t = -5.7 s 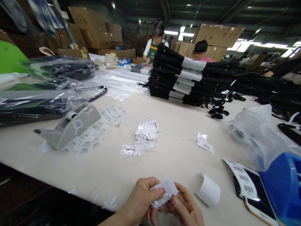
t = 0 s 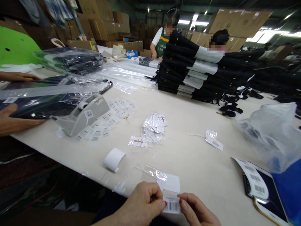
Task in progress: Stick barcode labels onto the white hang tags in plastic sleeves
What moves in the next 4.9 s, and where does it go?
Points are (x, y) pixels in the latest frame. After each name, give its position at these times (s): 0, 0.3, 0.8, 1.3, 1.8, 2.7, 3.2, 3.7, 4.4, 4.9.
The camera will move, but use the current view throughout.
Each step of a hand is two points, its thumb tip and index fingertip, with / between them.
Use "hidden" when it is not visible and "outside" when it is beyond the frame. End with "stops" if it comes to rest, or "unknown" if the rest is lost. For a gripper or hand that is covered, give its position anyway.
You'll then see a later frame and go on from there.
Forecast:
small barcode label: (171, 205) (180, 190) (176, 178) (176, 176) (175, 177) (170, 182) (170, 183) (170, 183) (168, 182) (166, 181)
left hand: (165, 204)/(160, 207) (158, 189)/(162, 191) (155, 180)/(156, 175) (146, 172)/(151, 175) (158, 188)/(158, 188) (156, 186)/(162, 183) (157, 187)/(165, 183) (158, 189)/(164, 183) (155, 185)/(162, 181) (150, 184)/(149, 170)

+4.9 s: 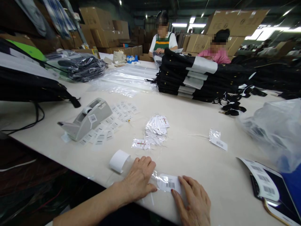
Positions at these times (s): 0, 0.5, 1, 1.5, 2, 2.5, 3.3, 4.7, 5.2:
white hang tag in plastic sleeve: (169, 183) (162, 183) (173, 185) (190, 184) (187, 182) (225, 139) stops
small barcode label: (171, 184) (162, 184) (174, 186) (192, 184) (190, 182) (226, 139) stops
white hang tag in plastic sleeve: hidden hidden hidden hidden hidden hidden hidden (168, 111) (186, 150)
left hand: (154, 187)/(153, 173) (152, 184)/(155, 171) (170, 189)/(165, 185) (169, 191)/(165, 199) (174, 190)/(164, 199) (177, 149)/(181, 142) (162, 121)/(164, 117) (162, 112)/(160, 112) (168, 149)/(178, 150)
right hand: (174, 190)/(180, 178) (166, 189)/(173, 179) (178, 188)/(176, 181) (193, 183)/(191, 179) (202, 180)/(201, 179) (236, 144)/(234, 146) (207, 149)/(207, 146) (211, 147)/(210, 145) (190, 151)/(185, 154)

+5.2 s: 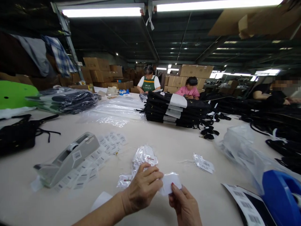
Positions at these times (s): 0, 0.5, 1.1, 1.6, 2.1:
white hang tag in plastic sleeve: (171, 183) (179, 205) (185, 216) (184, 225) outside
left hand: (154, 184)/(163, 184) (171, 214)/(169, 217) (178, 223)/(177, 225) outside (162, 218)/(163, 221)

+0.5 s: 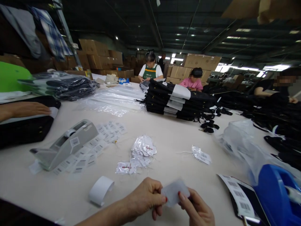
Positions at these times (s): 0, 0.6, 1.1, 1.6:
white hang tag in plastic sleeve: (175, 191) (180, 201) (179, 209) (185, 212)
left hand: (167, 199)/(165, 202) (173, 207)/(172, 209) (173, 210)/(167, 211) (158, 201)/(159, 204)

